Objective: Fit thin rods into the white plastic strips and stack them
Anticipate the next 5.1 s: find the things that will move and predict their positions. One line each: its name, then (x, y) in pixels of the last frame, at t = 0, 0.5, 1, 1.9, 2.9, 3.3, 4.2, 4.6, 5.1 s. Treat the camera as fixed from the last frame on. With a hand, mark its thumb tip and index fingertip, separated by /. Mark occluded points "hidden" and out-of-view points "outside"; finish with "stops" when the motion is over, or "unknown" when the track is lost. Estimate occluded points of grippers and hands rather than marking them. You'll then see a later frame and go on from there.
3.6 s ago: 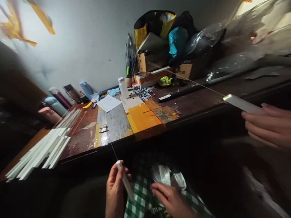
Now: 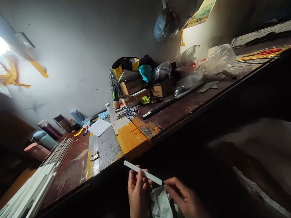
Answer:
white plastic strip: (143, 173) (160, 157) (159, 154) (159, 155) (159, 155) (158, 155) (152, 171) (163, 181) (164, 187)
thin rod: hidden (137, 141) (135, 139) (132, 138) (133, 137) (132, 136) (146, 144) (166, 140) (165, 138)
left hand: (141, 170)/(139, 168) (153, 149)/(153, 153) (153, 144)/(156, 151) (155, 146)/(157, 152) (154, 147)/(155, 151) (154, 147)/(156, 153) (150, 162)/(156, 160) (163, 175)/(170, 183) (163, 181)/(168, 185)
right hand: (164, 185)/(163, 188) (182, 171)/(181, 173) (180, 166)/(179, 168) (178, 165)/(180, 172) (177, 165)/(179, 174) (175, 165)/(179, 176) (183, 180)/(181, 192) (164, 144)/(160, 146) (163, 132)/(162, 136)

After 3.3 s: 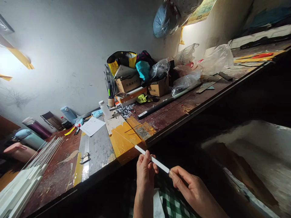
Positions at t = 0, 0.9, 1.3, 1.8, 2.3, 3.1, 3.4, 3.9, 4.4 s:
white plastic strip: (152, 159) (145, 178) (156, 188) (157, 194) (149, 164) (154, 159) (154, 158) (155, 160) (155, 161)
thin rod: (125, 138) (139, 147) (161, 143) (160, 141) (127, 143) (131, 142) (130, 141) stops
left hand: (148, 150)/(150, 156) (143, 168)/(150, 165) (156, 182)/(163, 189) (156, 187)/(161, 191) (142, 156)/(144, 157) (147, 149)/(150, 154) (144, 149)/(148, 150) stops
right hand: (170, 171)/(173, 183) (177, 187)/(174, 199) (159, 148)/(154, 150) (158, 135)/(157, 139) (170, 186)/(170, 189) (176, 173)/(175, 177) (175, 172)/(175, 179) (175, 173)/(179, 184) (175, 175)/(179, 185)

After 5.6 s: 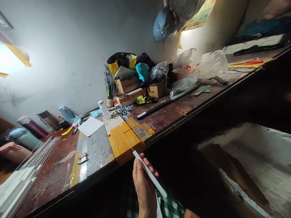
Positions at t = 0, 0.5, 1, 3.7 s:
white plastic strip: (150, 174) (151, 173) (134, 176) (125, 191)
thin rod: (132, 148) (133, 150) hidden (122, 163)
left hand: (139, 159)/(142, 154) (141, 161)/(144, 156) (131, 165)/(130, 159) (123, 183)/(127, 180)

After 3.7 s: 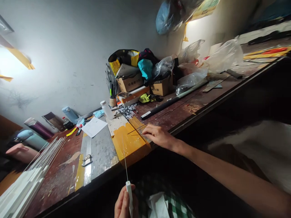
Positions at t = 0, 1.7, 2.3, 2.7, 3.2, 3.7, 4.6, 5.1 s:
white plastic strip: (130, 198) (114, 197) (143, 193) (150, 193) (154, 195) (155, 196) (160, 166) (161, 167)
thin rod: (126, 168) (152, 175) (145, 159) (150, 153) (153, 154) (150, 156) (133, 143) (129, 142)
left hand: (128, 190)/(132, 186) (124, 187)/(128, 182) (141, 177)/(149, 179) (150, 183)/(155, 186) (154, 186)/(159, 188) (152, 184)/(157, 183) (150, 154)/(151, 153) (147, 153)/(151, 152)
right hand: (145, 136)/(142, 139) (154, 181)/(147, 179) (147, 152)/(141, 151) (147, 147)/(145, 151) (149, 133)/(148, 136) (146, 125)/(145, 127) (183, 182)/(184, 188) (188, 182)/(187, 192)

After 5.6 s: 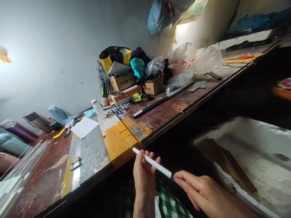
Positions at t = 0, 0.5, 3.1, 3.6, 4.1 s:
white plastic strip: (152, 162) (153, 165) (117, 180) (118, 203) outside
left hand: (141, 152)/(143, 151) (142, 153)/(145, 153) (110, 165)/(116, 155) unknown
right hand: (179, 179)/(177, 190) (184, 186)/(184, 201) unknown

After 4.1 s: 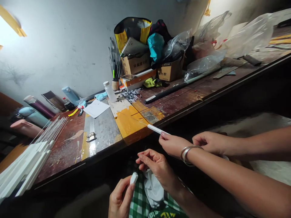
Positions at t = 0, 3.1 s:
white plastic strip: (131, 187) (126, 182)
left hand: (134, 185)/(135, 179) (123, 170)/(131, 171)

